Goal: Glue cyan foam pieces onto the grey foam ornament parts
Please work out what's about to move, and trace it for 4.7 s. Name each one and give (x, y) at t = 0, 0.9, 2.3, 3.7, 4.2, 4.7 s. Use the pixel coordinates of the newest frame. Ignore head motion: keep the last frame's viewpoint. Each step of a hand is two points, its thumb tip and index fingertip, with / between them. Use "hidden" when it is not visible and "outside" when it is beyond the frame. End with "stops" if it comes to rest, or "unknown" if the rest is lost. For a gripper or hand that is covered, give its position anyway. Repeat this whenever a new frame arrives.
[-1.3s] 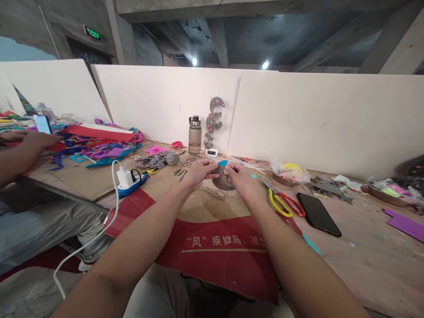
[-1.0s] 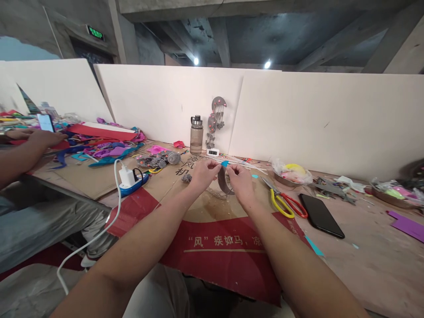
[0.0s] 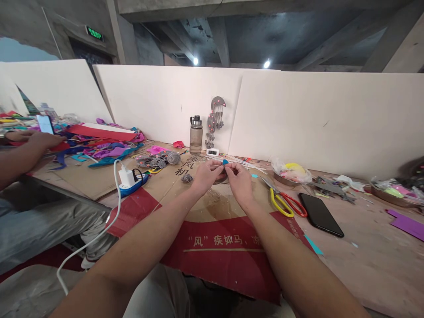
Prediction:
grey foam crescent with cyan tip: (223, 170) (192, 150) (191, 143) (184, 148) (192, 158) (196, 162)
left hand: (226, 167)/(225, 167) (184, 146)/(182, 149) (186, 137)/(187, 140) (182, 146)/(183, 147) (192, 156)/(192, 157) (194, 160)/(194, 160)
right hand: (227, 167)/(225, 168) (200, 196)/(198, 200) (220, 176)/(219, 181) (202, 182)/(201, 185) (194, 183)/(193, 182) (194, 180)/(193, 181)

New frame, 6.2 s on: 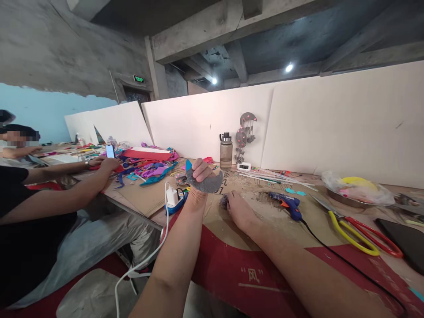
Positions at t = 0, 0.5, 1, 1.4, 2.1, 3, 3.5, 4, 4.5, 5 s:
grey foam crescent with cyan tip: (205, 181) (208, 181) (208, 181) (216, 163) (212, 164) (210, 172) (209, 175) (209, 174) stops
small grey twine bundle: (224, 201) (222, 204) (220, 201) (229, 198) (225, 185) stops
left hand: (190, 158)/(197, 168) (195, 160)/(197, 171) (197, 159)/(199, 170) (206, 159)/(207, 159) (205, 162)/(204, 163) unknown
right hand: (231, 204)/(227, 201) (226, 205)/(221, 206) (221, 206)/(221, 203) (233, 199)/(229, 195) (230, 190)/(230, 179) (236, 253)/(226, 231) (231, 217)/(233, 200) (257, 229)/(253, 210) (237, 220)/(230, 210) outside/(185, 300)

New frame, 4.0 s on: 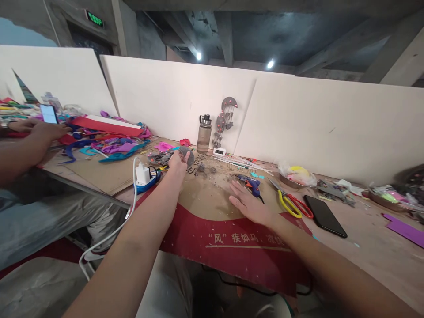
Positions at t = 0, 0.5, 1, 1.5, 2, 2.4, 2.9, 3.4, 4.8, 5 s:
grey foam crescent with cyan tip: (186, 155) (188, 156) (189, 154) (193, 154) (234, 167) (222, 162) (228, 164) (228, 163) (216, 158) (217, 158)
blue hot glue gun: (250, 184) (250, 184) (250, 184) (250, 184) (250, 184) (250, 184) (250, 184) (250, 184) hidden (254, 164)
left hand: (180, 151)/(179, 151) (182, 149)/(180, 150) (184, 150)/(181, 150) (188, 149)/(186, 149) (233, 163)/(228, 161) (221, 151)/(218, 155) (230, 158)/(226, 161) (229, 158)/(226, 158) (217, 152)/(212, 155) (217, 152)/(214, 154)
right hand: (225, 204)/(224, 189) (210, 196)/(204, 189) (178, 291)/(155, 265) (177, 276)/(163, 244) (223, 174)/(231, 162) (227, 174)/(226, 173) (238, 168)/(236, 170) (236, 169)/(232, 171) unknown

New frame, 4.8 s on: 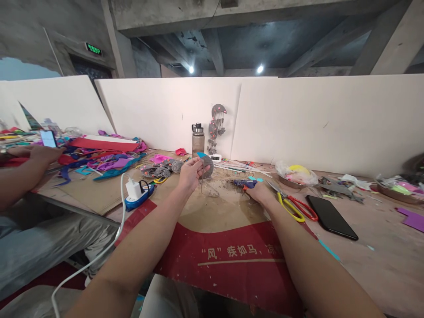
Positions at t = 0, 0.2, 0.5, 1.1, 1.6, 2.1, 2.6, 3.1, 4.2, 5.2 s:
grey foam crescent with cyan tip: (206, 165) (207, 165) (207, 165) (208, 166) (208, 167) (209, 166) (209, 165) (211, 167) (215, 172) (217, 174)
blue hot glue gun: hidden (246, 167) (235, 164) (228, 167) (228, 168) (229, 167) (237, 165) (243, 184) (257, 190) (257, 190)
left hand: (206, 159)/(202, 163) (206, 159)/(204, 161) (208, 161)/(206, 163) (210, 162)/(208, 164) (210, 162)/(208, 165) (209, 162)/(209, 164) (209, 161)/(209, 163) (212, 163)/(210, 165) (219, 166)/(215, 168) (219, 167)/(215, 169)

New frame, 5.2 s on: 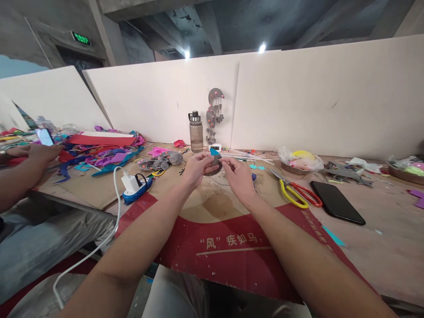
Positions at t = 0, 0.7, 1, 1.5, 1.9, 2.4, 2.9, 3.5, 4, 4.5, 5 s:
grey foam crescent with cyan tip: (215, 163) (217, 164) (218, 164) (220, 165) (221, 167) stops
left hand: (216, 156)/(212, 159) (219, 157)/(214, 160) (220, 158)/(215, 161) (221, 159)/(219, 162) (222, 162)/(220, 164) (224, 161)/(222, 164) (226, 162)/(222, 165) (224, 160)/(221, 164) (224, 161)/(223, 160) (223, 160)/(219, 161) (224, 160)/(220, 161)
right hand: (224, 163)/(218, 162) (227, 161)/(224, 162) (228, 159)/(226, 161) (229, 159)/(228, 162) (223, 162)/(227, 165) (223, 161)/(225, 164) (226, 162)/(227, 164) (231, 160)/(231, 162) (234, 160)/(232, 162) (229, 162)/(229, 165) (228, 162)/(228, 166)

